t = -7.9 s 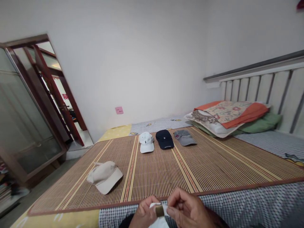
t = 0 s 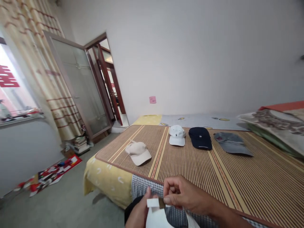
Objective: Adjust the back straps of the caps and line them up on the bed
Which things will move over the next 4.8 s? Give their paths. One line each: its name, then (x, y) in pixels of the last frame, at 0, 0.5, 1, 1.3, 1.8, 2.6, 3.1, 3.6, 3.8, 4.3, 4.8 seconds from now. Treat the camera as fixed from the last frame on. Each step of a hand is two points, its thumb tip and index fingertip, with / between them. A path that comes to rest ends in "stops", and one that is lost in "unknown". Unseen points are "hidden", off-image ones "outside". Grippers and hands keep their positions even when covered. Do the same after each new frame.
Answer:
white CK baseball cap: (161, 220) (155, 224) (159, 227) outside (176, 226) (176, 224) (177, 224) (177, 222) (177, 222) (189, 219) (191, 220)
left hand: (151, 187)/(153, 206) (147, 214)/(153, 211) (151, 204)/(153, 212) (158, 205)/(158, 212) (164, 193)/(167, 207) (164, 195)/(168, 202) (164, 192)/(166, 197) (165, 191)/(168, 199) (167, 191)/(168, 196) (177, 188)/(180, 197) (180, 189)/(179, 193)
right hand: (162, 202)/(167, 200) (155, 203)/(158, 204) (167, 208)/(171, 216) (169, 203)/(174, 211) (176, 199)/(181, 206) (177, 197)/(178, 206) (176, 197)/(178, 205) (173, 193)/(177, 202) (175, 193)/(180, 202) (185, 190)/(190, 198) (185, 189)/(191, 197)

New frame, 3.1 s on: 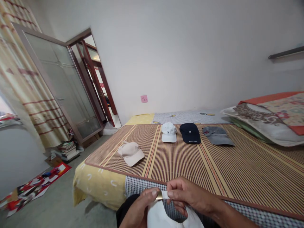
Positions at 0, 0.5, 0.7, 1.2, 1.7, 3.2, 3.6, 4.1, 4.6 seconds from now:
white CK baseball cap: (169, 221) (168, 220) (168, 220) (179, 215) (182, 215) (185, 215) (187, 216) (189, 218) (181, 215)
left hand: (155, 191)/(158, 196) (156, 190)/(159, 197) (158, 190)/(160, 195) (168, 185)/(172, 194) (171, 186)/(170, 190) (177, 191)/(171, 194) (178, 193)/(171, 191) (181, 192)/(176, 198) (169, 188)/(166, 192)
right hand: (166, 194)/(170, 202) (163, 191)/(169, 199) (166, 191)/(171, 198) (175, 186)/(181, 193) (175, 185)/(182, 192) (181, 197)/(179, 194) (184, 198)/(181, 194) (181, 196)/(179, 192) (202, 210)/(197, 216)

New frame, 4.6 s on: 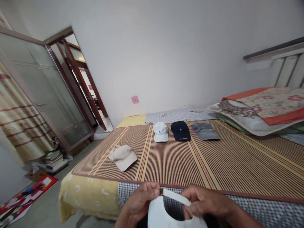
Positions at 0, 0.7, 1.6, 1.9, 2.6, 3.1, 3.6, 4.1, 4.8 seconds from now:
white CK baseball cap: (171, 219) (176, 213) (174, 185) (172, 160) (172, 153) (170, 151) (170, 153) (172, 153) (173, 154)
left hand: (159, 192)/(157, 196) (155, 189)/(159, 193) (156, 172)/(159, 175) (158, 148)/(160, 148) (160, 146)/(163, 145) (156, 146)/(161, 144) (156, 146)/(164, 143) (159, 150)/(166, 148) (157, 146)/(169, 145)
right hand: (190, 211)/(187, 217) (188, 190)/(180, 191) (183, 166)/(180, 166) (183, 147)/(180, 148) unknown

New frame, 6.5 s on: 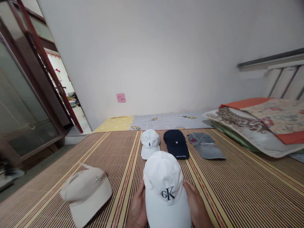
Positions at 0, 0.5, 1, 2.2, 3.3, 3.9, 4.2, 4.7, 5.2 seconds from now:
white CK baseball cap: (165, 189) (163, 189) (167, 186) (214, 177) (225, 189) stops
left hand: (143, 179)/(154, 175) (145, 182)/(153, 177) (146, 181)/(154, 176) (159, 187)/(164, 184) (160, 187)/(166, 187) (173, 185)/(177, 184) (194, 177)/(197, 176) (204, 177)/(211, 178) (202, 171)/(210, 173)
right hand: (183, 180)/(181, 178) (180, 180)/(178, 179) (184, 174)/(178, 174) (233, 175)/(231, 173) (248, 185)/(241, 183) (251, 186)/(243, 180) (250, 186)/(241, 181) stops

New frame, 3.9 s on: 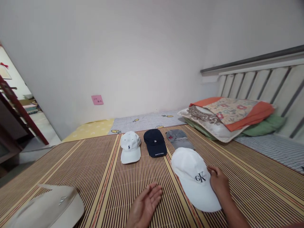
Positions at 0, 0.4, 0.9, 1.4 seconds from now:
left hand: (151, 185)/(155, 183) (170, 172)/(173, 171) (179, 171)/(184, 170) (177, 166)/(183, 166)

